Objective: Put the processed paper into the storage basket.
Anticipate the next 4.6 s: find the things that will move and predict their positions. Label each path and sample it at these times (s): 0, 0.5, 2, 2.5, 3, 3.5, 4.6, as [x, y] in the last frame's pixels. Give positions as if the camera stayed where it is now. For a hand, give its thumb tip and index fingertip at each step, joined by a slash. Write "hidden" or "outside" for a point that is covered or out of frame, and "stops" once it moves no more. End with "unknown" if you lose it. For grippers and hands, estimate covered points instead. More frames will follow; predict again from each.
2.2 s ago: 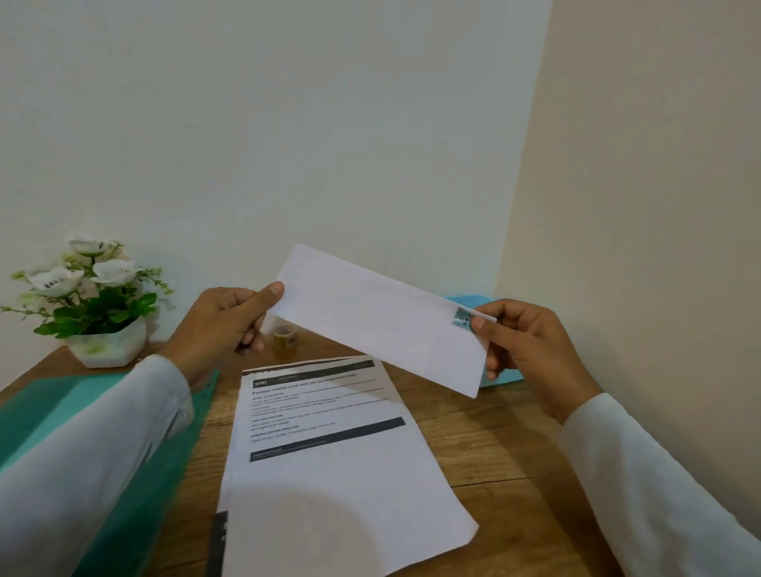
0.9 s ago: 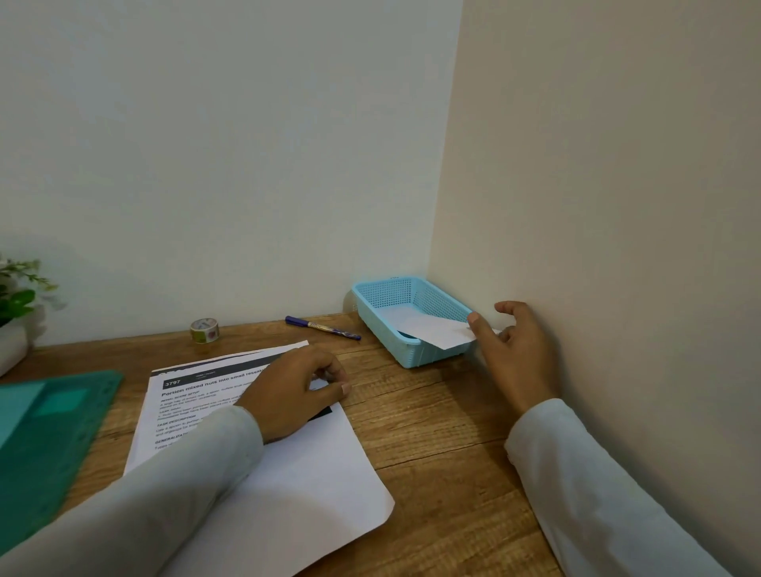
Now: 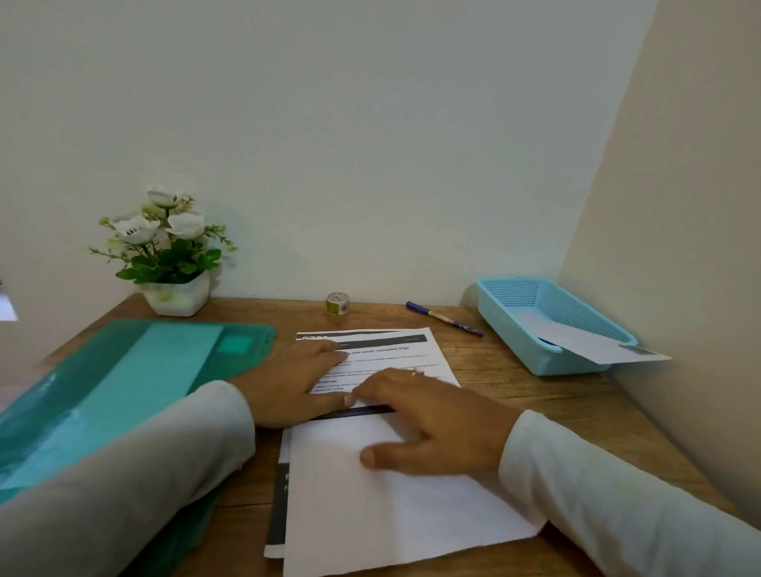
printed white paper sheet: [386, 434] [386, 434] [382, 420] [377, 416] [373, 418] stops
left hand: [355, 393]/[352, 347] [350, 397]/[347, 348] [301, 326]/[313, 312] [324, 341]/[324, 342] [352, 372]/[358, 343] [353, 380]/[341, 338] [339, 361]/[327, 336]
right hand: [364, 446]/[351, 388] [393, 371]/[408, 327] [433, 328]/[428, 324] [411, 351]/[412, 355] [376, 379]/[379, 342] [368, 382]/[382, 341] [380, 370]/[393, 333]

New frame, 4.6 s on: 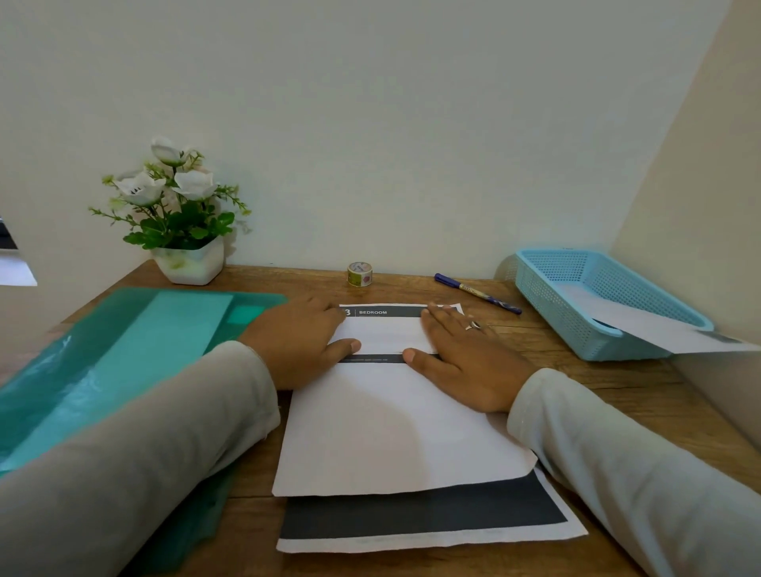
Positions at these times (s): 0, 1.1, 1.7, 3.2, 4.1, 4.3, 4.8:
printed white paper sheet: [395, 399] [405, 409] [402, 396] [384, 371] [380, 370] [381, 367] [388, 367]
left hand: [362, 338]/[349, 309] [365, 352]/[358, 312] [362, 324]/[359, 302] [380, 346]/[379, 311] [365, 345]/[347, 304] [366, 346]/[347, 305] [370, 351]/[347, 314]
right hand: [407, 349]/[421, 308] [406, 357]/[416, 307] [423, 337]/[435, 279] [383, 351]/[384, 317] [376, 357]/[386, 317] [386, 355]/[397, 311] [409, 345]/[426, 304]

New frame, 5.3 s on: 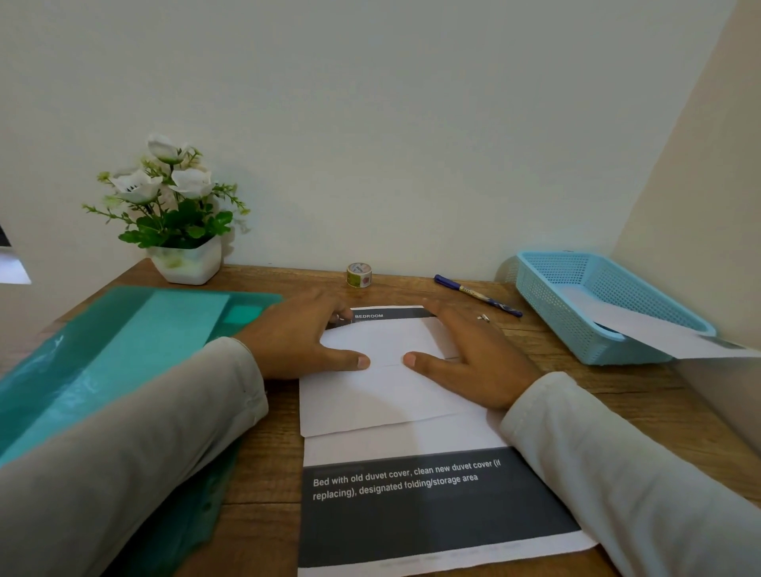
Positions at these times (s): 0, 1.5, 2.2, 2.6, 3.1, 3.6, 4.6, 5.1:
printed white paper sheet: [389, 371] [400, 341] [380, 346] [369, 345] [381, 347] [378, 346] [385, 303] [358, 249]
left hand: [371, 359]/[357, 318] [388, 346]/[376, 341] [361, 356]/[349, 309] [360, 356]/[340, 308] [367, 359]/[356, 315] [359, 362]/[331, 320] [385, 223]/[387, 229] [303, 184]/[295, 201]
right hand: [406, 354]/[419, 300] [412, 352]/[425, 337] [392, 356]/[402, 315] [374, 365]/[378, 319] [403, 351]/[414, 309] [402, 351]/[413, 309] [393, 243]/[410, 280] [447, 246]/[450, 269]

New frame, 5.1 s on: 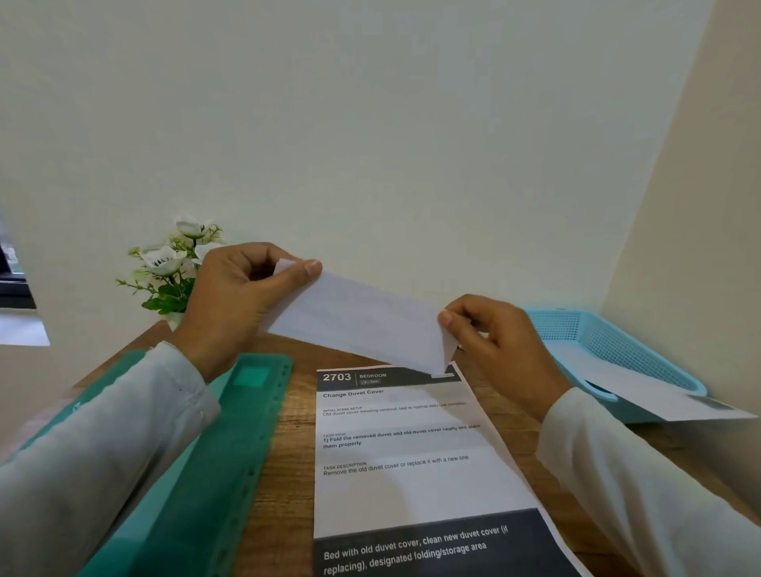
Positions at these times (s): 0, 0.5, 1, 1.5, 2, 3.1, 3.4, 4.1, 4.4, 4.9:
printed white paper sheet: [363, 319] [395, 329] [401, 319] [397, 349] [371, 322] [401, 404] [400, 407] [410, 411] stops
green plastic folder: [160, 464] [160, 464] [160, 464] [160, 464] [160, 464] [160, 464] [160, 464] [160, 464] [160, 464] [122, 488]
left hand: [314, 265]/[307, 278] [367, 323]/[365, 332] [390, 327]/[392, 305] [386, 293]/[389, 292] [325, 247]/[333, 251] [333, 379]/[328, 381] [331, 379]/[330, 381] [92, 554]/[109, 526] [62, 553]/[72, 547] outside
right hand: [444, 313]/[447, 334] [463, 274]/[446, 279] [437, 272]/[425, 292] [403, 294]/[410, 323] [418, 308]/[424, 335] [456, 387]/[459, 384] [457, 386]/[459, 387] [239, 497]/[243, 495] [120, 517]/[123, 529] outside/[103, 548]

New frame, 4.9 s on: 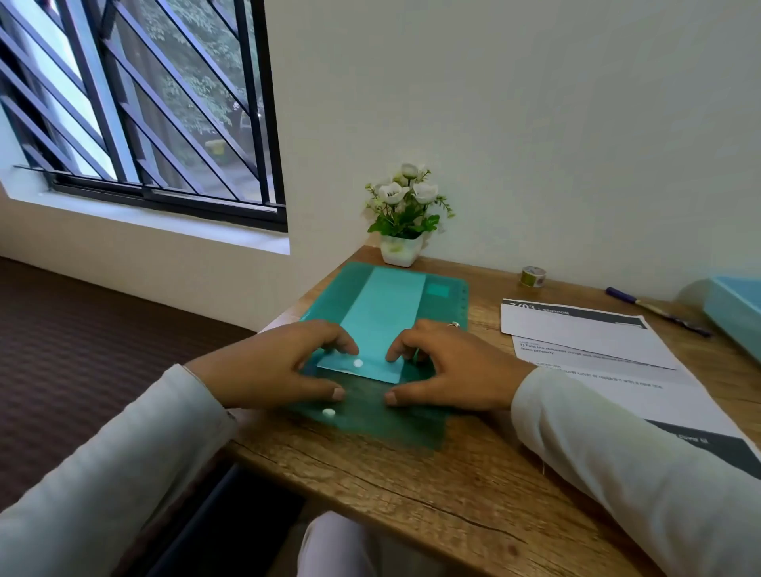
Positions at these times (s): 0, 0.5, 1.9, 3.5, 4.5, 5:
plain white envelope: [378, 319] [378, 319] [378, 319] [373, 286] [546, 245] [519, 278]
green plastic folder: [375, 337] [376, 332] [375, 331] [378, 356] [343, 327] [343, 327]
left hand: [343, 387]/[359, 360] [352, 340]/[349, 349] [306, 349]/[355, 345] [325, 360]/[328, 352] [533, 250]/[552, 235] [519, 283]/[525, 268]
right hand: [383, 389]/[385, 357] [377, 367]/[374, 353] [382, 362]/[361, 350] [423, 248]/[400, 237] [644, 241]/[623, 236] [621, 284]/[607, 272]

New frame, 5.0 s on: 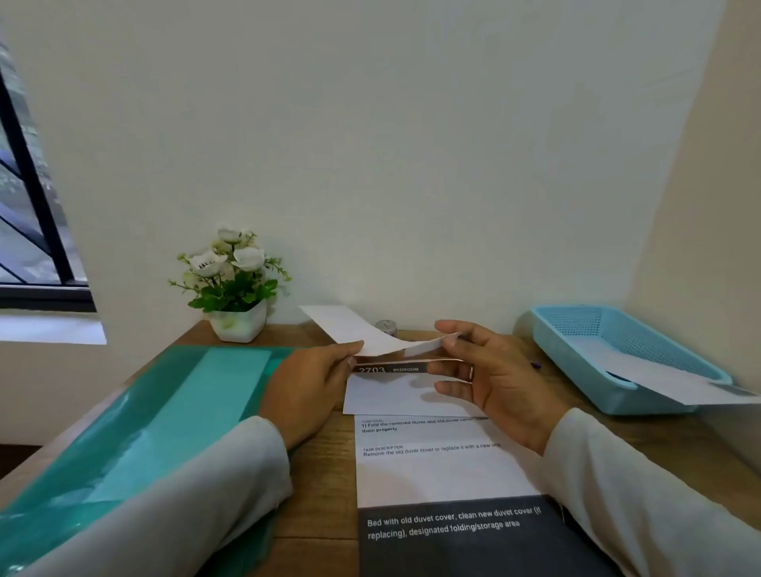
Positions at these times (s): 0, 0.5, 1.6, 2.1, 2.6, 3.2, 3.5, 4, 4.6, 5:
printed white paper sheet: [410, 396] [410, 396] [435, 403] [455, 420] [476, 429] [481, 430] [528, 392] [517, 407] [474, 413] [459, 414]
plain white envelope: [371, 337] [365, 370] [349, 360] [348, 360] [350, 360] [354, 362] [347, 360] [348, 360] [360, 361] [359, 362]
left hand: [353, 354]/[361, 333] [340, 347]/[349, 335] [403, 401]/[400, 393] [402, 399]/[397, 391] [403, 407]/[402, 393] [393, 406]/[411, 399] [400, 404]/[412, 379] [410, 413]/[416, 376] [424, 419]/[426, 383] [425, 418]/[428, 382]
right hand: [444, 343]/[434, 329] [430, 374]/[429, 354] [420, 410]/[434, 362] [456, 410]/[446, 374] [469, 412]/[460, 386] [452, 360]/[450, 397] [513, 304]/[502, 364] [496, 307]/[486, 377] [456, 347]/[447, 395] [452, 376]/[457, 401]

